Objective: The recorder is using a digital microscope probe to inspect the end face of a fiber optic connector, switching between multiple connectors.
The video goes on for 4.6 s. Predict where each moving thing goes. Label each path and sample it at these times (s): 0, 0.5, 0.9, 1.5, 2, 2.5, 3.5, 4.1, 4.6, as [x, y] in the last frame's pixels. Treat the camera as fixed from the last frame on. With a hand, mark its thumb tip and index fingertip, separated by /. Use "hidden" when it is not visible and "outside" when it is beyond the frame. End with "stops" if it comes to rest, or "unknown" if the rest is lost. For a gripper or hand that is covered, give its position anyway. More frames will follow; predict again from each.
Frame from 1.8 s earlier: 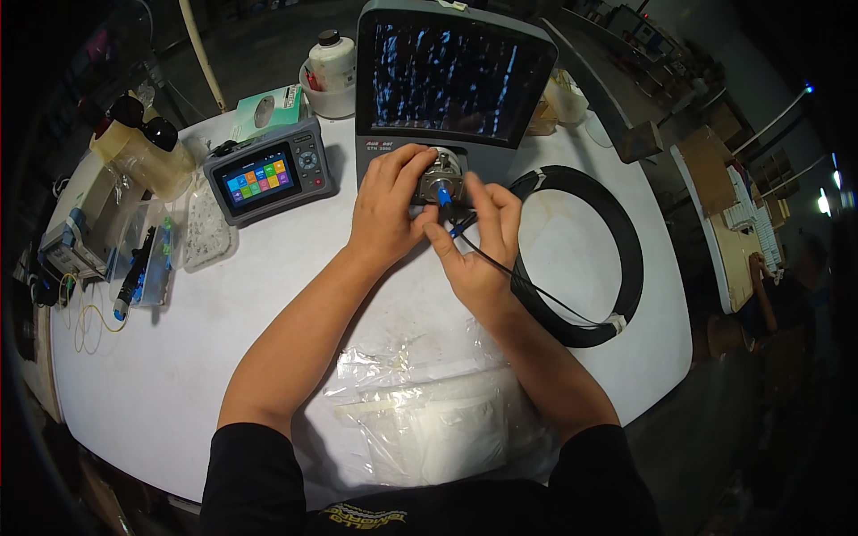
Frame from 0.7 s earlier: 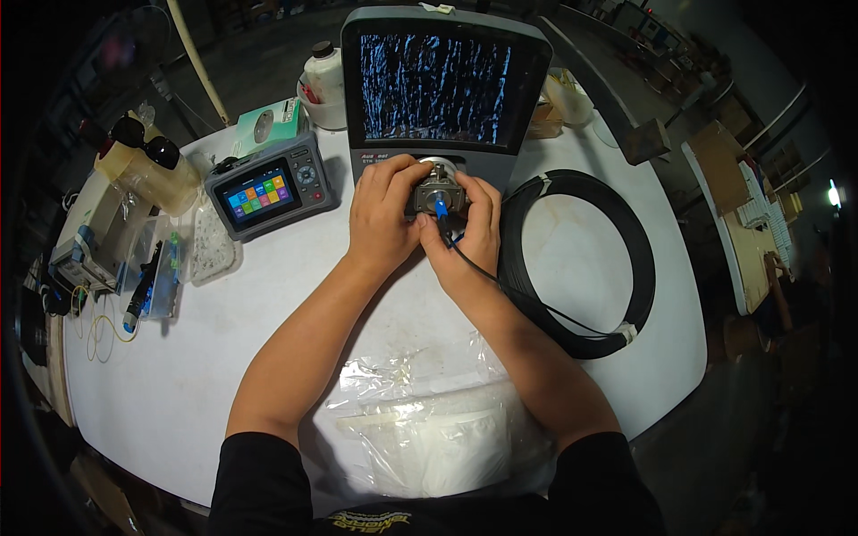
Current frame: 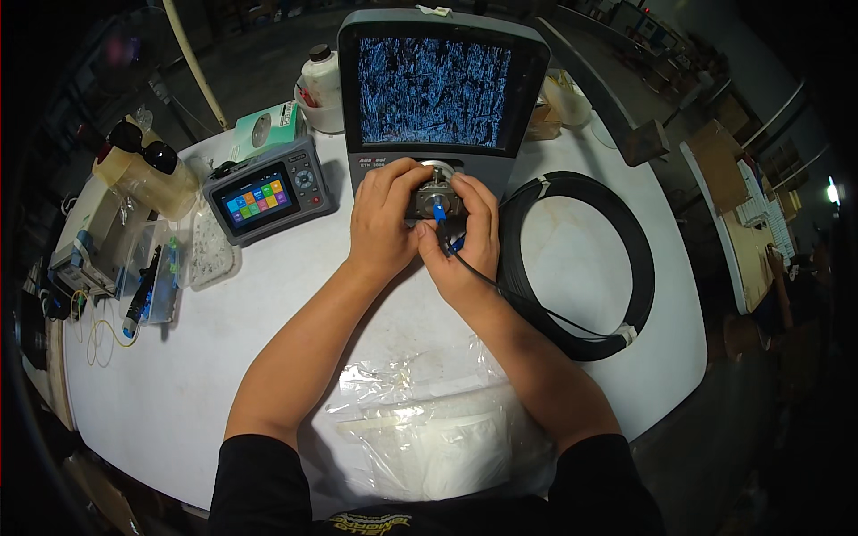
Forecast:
right hand: [425, 224]/[458, 179] [425, 225]/[454, 177] [423, 230]/[454, 178] [418, 236]/[447, 184] [420, 234]/[443, 184] [423, 238]/[434, 191] stops

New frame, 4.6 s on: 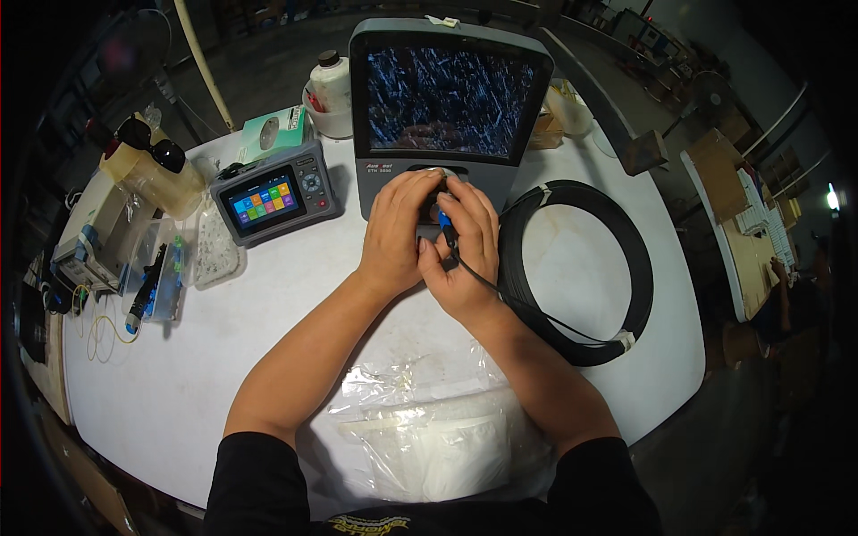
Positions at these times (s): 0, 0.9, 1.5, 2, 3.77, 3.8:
right hand: [430, 241]/[441, 196] [465, 209]/[465, 203] [474, 202]/[468, 213] [473, 205]/[464, 209] [456, 211]/[459, 195] [456, 212]/[459, 196]

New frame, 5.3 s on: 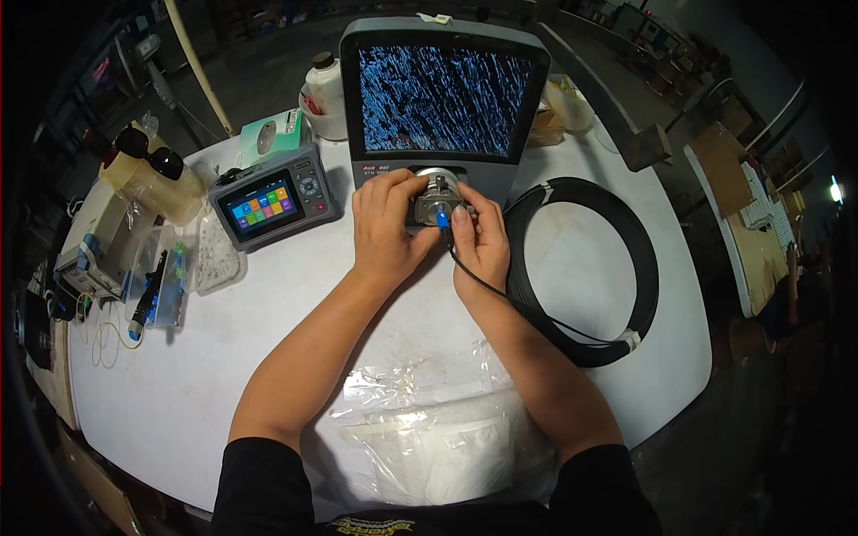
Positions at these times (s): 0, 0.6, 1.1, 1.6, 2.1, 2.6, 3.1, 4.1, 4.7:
left hand: [429, 222]/[421, 179] [432, 224]/[426, 180] [444, 225]/[434, 173] [444, 226]/[441, 176] [447, 228]/[444, 182] [446, 228]/[440, 181] [438, 228]/[438, 178] [435, 227]/[433, 176] [430, 225]/[432, 175]
right hand: [455, 210]/[457, 186] [457, 211]/[459, 188] [456, 224]/[465, 185] [467, 216]/[472, 189] [456, 223]/[461, 186] [453, 227]/[457, 188] [477, 214]/[478, 190] [477, 206]/[476, 189] [473, 207]/[466, 195]

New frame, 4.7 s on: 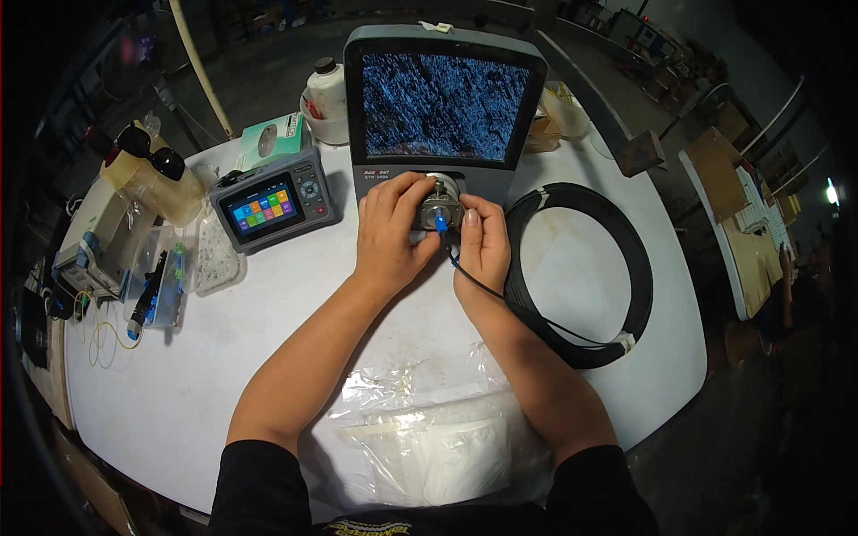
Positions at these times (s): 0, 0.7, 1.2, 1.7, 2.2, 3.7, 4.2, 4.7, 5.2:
left hand: [428, 230]/[430, 180] [428, 224]/[428, 183] [441, 229]/[429, 183] [446, 229]/[431, 176] [447, 228]/[435, 174] [445, 231]/[433, 177] [433, 233]/[427, 184] [429, 231]/[428, 183] [428, 228]/[425, 184]
right hand: [470, 212]/[463, 200] [466, 212]/[459, 197] [464, 215]/[458, 196] [451, 216]/[444, 186] stops

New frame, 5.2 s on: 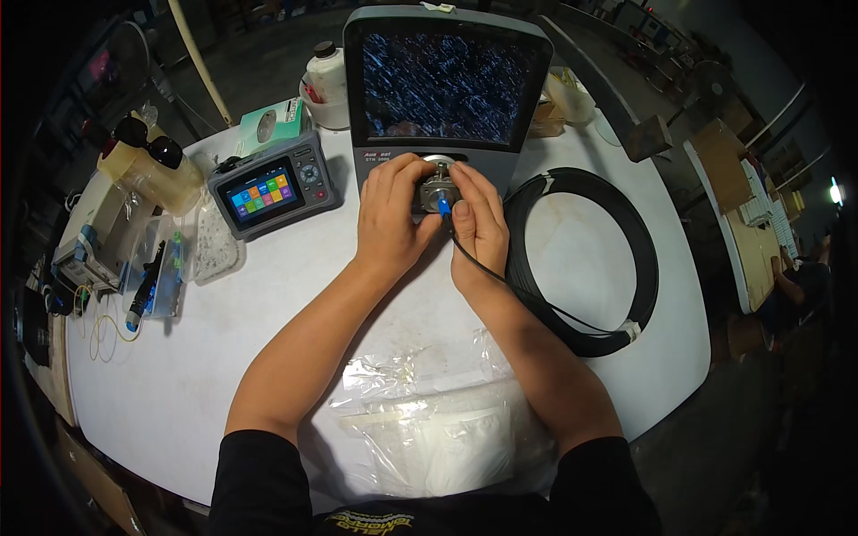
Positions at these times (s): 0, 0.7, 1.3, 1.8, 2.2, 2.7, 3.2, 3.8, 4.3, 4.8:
blue fiber optic connector on black cable: [444, 206] [444, 206] [444, 206] [440, 209] [442, 216] [444, 224] [477, 442] [469, 444] stops
left hand: [431, 211]/[428, 166] [431, 209]/[426, 164] [438, 214]/[429, 165] [445, 214]/[433, 165] [443, 211]/[433, 163] [440, 211]/[431, 163] [430, 200]/[420, 151] stops
right hand: [456, 200]/[448, 172] [454, 199]/[460, 166] [439, 212]/[460, 170] [434, 222]/[432, 196] [433, 225]/[432, 203] [448, 219]/[458, 200] [477, 452]/[479, 430] [468, 454]/[476, 438] [464, 450]/[470, 441] [463, 453]/[468, 438]

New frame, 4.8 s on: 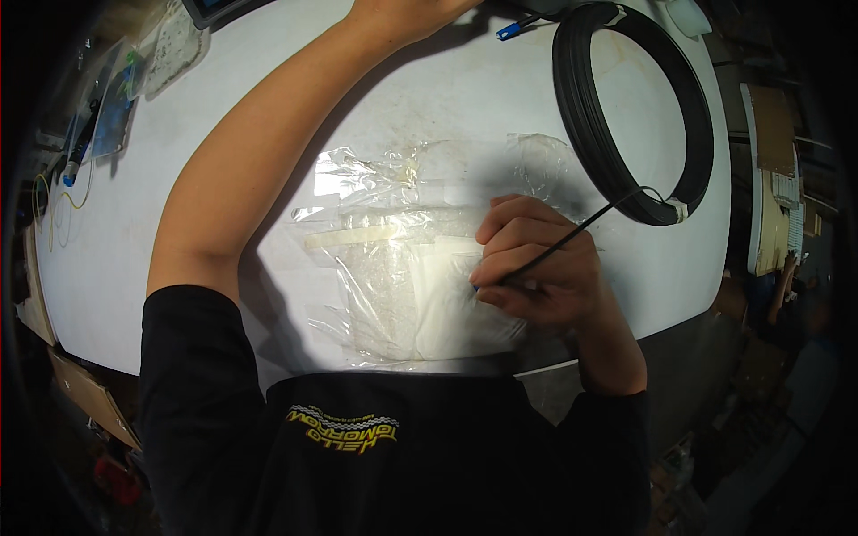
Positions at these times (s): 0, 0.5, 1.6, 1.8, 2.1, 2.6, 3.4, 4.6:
blue fiber optic connector on black cable: [477, 287] [477, 286] [463, 296] [466, 299] [456, 292] [482, 294] [497, 296] [505, 270]
right hand: [472, 303]/[483, 281] [475, 302]/[483, 278] [461, 303]/[472, 293] [461, 306]/[472, 293] [458, 309]/[474, 297] [480, 307]/[493, 286] [492, 305]/[505, 287] [499, 281]/[519, 267]

